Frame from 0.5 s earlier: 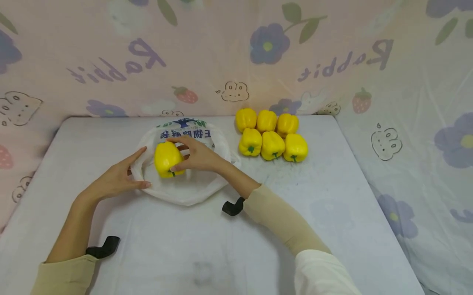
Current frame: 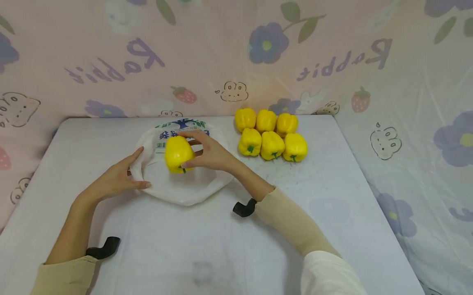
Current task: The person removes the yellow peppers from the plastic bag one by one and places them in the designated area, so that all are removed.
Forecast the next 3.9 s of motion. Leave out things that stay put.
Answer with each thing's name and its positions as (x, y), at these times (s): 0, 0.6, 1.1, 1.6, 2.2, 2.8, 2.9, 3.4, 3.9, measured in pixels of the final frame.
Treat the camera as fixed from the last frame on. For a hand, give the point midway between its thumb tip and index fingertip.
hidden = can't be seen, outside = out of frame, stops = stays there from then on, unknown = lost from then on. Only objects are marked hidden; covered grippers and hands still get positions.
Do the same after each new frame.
yellow bell pepper: (179, 155) (208, 150) (225, 153) (242, 158) (254, 165) (258, 168) stops
right hand: (180, 149) (210, 145) (229, 148) (247, 154) (259, 162) (264, 165) (264, 166) (263, 165) (270, 162)

